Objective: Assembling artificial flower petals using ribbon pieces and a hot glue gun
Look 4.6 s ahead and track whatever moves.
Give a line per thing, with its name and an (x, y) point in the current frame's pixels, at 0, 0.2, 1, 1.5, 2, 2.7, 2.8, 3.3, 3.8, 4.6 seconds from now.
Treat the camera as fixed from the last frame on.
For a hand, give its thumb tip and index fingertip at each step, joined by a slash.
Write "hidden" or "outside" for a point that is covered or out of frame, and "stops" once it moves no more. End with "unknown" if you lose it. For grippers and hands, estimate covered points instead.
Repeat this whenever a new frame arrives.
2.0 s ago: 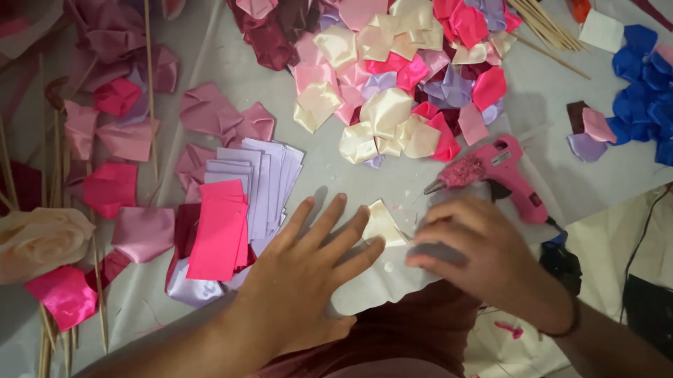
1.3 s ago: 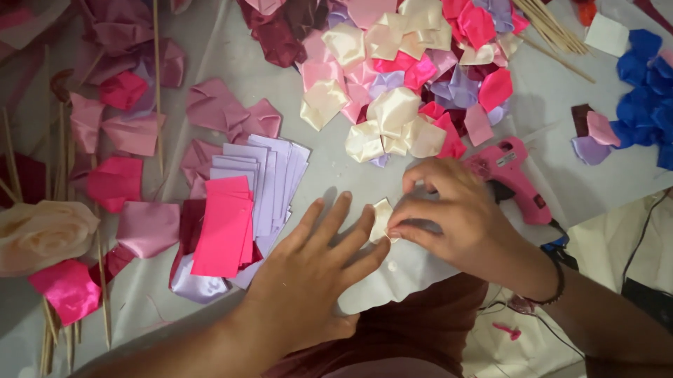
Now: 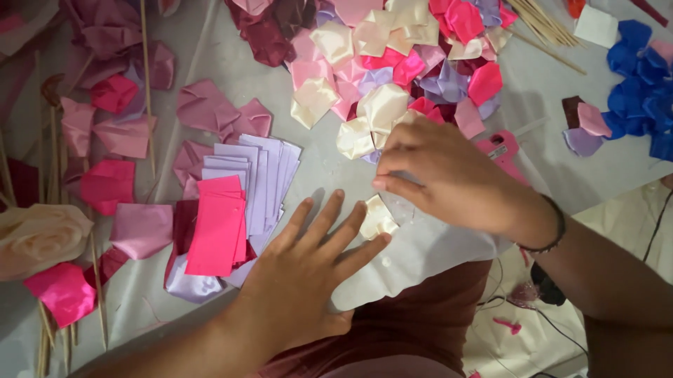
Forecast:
cream satin ribbon petal: (377, 218) (377, 220) (358, 146) (398, 5) (400, 21) outside (317, 57) stops
hot pink ribbon piece: (214, 234) (214, 234) (214, 234) (214, 234) (214, 234) (214, 234) (214, 234) (214, 234) (215, 228) (312, 181)
left hand: (355, 318)/(387, 235) (355, 320)/(387, 236) (347, 242)/(334, 181) (383, 323)/(403, 265) (385, 323)/(401, 268) (381, 326)/(396, 271) (381, 326)/(395, 271) (381, 331)/(392, 280) (381, 331)/(389, 280) (357, 334)/(360, 311)
right hand: (377, 191)/(389, 184) (378, 197)/(375, 192) (374, 99)/(376, 133) outside outside/(387, 0) outside/(392, 4) outside (315, 64)/(322, 92) (230, 211)/(235, 193) (337, 163)/(341, 161)

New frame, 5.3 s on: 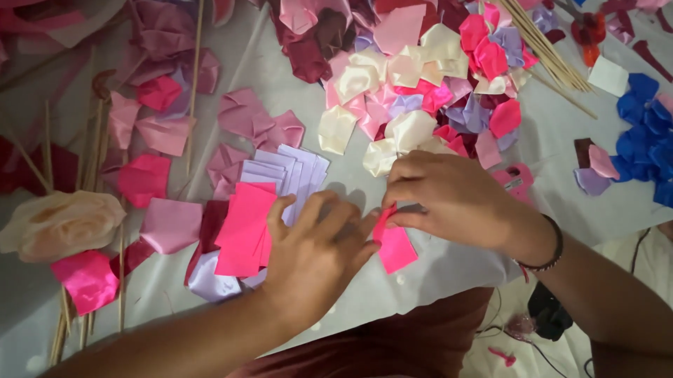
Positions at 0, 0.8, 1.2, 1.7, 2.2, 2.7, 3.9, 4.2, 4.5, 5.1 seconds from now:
pink hot glue gun: (513, 182) (513, 182) (513, 182) (513, 182) (513, 182) (550, 186) (491, 210) (473, 218) stops
left hand: (378, 240)/(371, 215) (359, 236)/(375, 229) (362, 244)/(374, 241) (369, 254)/(380, 240) (358, 249)/(378, 233) (357, 251)/(378, 231) (346, 245)/(370, 230) (342, 245)/(368, 234) stops
right hand: (388, 219)/(391, 211) (418, 200)/(392, 215) (415, 207)/(391, 216) (414, 214)/(385, 224) (531, 200)/(541, 210) (543, 228)/(538, 215) (487, 227)/(470, 240) (472, 226)/(469, 246) (463, 229)/(466, 246) (461, 230)/(493, 243)

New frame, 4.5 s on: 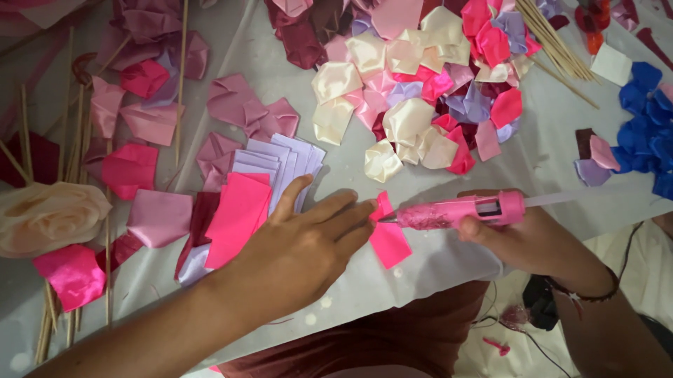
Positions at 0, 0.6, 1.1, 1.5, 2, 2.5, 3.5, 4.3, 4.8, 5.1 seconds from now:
pink hot glue gun: (467, 211) (471, 209) (485, 203) (524, 178) (511, 181) stops
left hand: (337, 239)/(364, 229) (339, 240)/(366, 229) (337, 239)/(366, 228) (336, 238)/(364, 228) (337, 243)/(368, 229) (337, 245)/(368, 230) (348, 249)/(364, 234) (340, 241)/(365, 229) stops
right hand: (463, 221)/(465, 238) (461, 222)/(493, 235) (468, 218)/(455, 216) (528, 155)/(506, 195) (424, 202)/(417, 192) (386, 202)/(389, 200) (390, 216)/(388, 216) (422, 200)/(395, 216) (425, 200)/(398, 217) (417, 201)/(393, 222)

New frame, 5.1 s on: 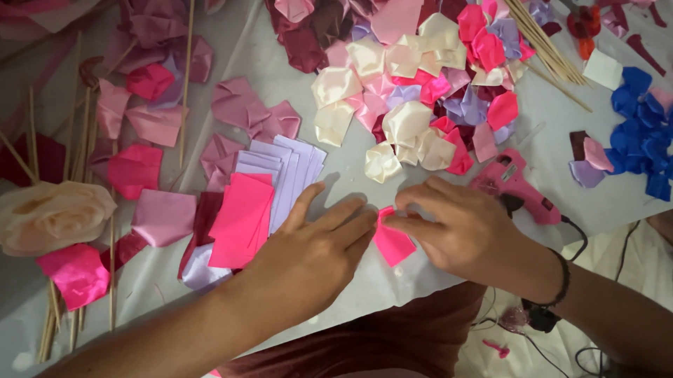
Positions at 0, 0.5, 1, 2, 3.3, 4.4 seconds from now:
hot pink ribbon piece: (393, 238) (393, 237) (394, 237) (365, 247) (375, 222) (383, 224)
left hand: (337, 239)/(365, 227) (339, 239)/(366, 227) (339, 238)/(363, 229) (367, 236)/(362, 237) (359, 224)/(355, 219) (372, 265)/(386, 239)
right hand: (416, 199)/(393, 219) (433, 198)/(402, 215) (422, 195)/(433, 212) (380, 232)/(379, 221) (398, 237)/(390, 238) (403, 231)/(403, 229)

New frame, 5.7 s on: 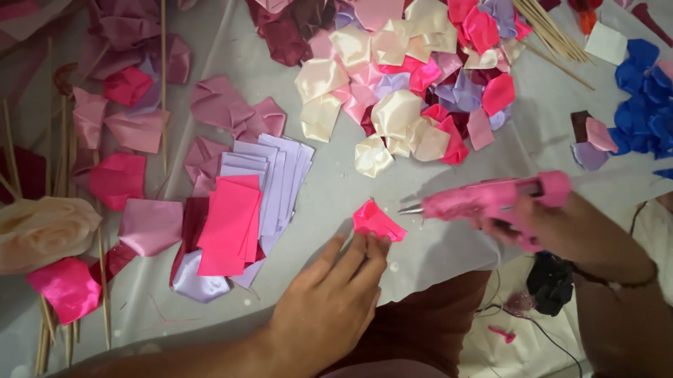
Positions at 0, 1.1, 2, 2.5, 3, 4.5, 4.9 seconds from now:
pink hot glue gun: (500, 198) (463, 211) (473, 196) (497, 167) (503, 163) stops
left hand: (379, 283)/(387, 238) (379, 283)/(387, 240) (377, 283)/(387, 238) (378, 285)/(383, 250) (377, 290)/(383, 246) (367, 276)/(382, 248) (353, 252)/(367, 214)
right hand: (497, 194)/(489, 233) (454, 226)/(494, 226) (462, 210)/(508, 219) (498, 146)/(514, 157) (399, 244)/(409, 236) (379, 222)/(400, 204) (376, 230)/(391, 215)

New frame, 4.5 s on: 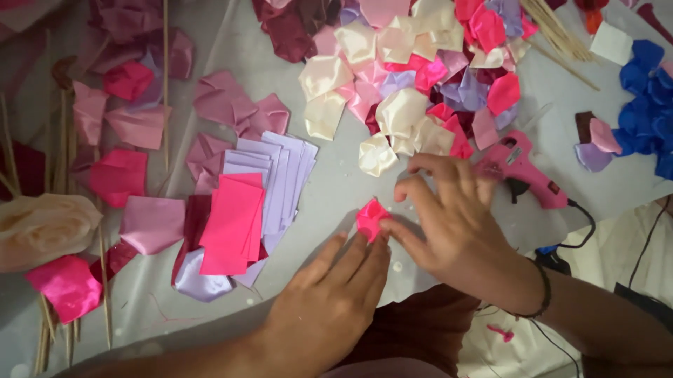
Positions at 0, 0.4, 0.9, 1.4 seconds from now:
left hand: (371, 274)/(385, 246) (356, 250)/(371, 212) (343, 251)/(368, 205) (343, 250)/(369, 205)
right hand: (383, 220)/(404, 202) (379, 228)/(395, 213) (393, 228)/(388, 224) (431, 229)/(384, 219)

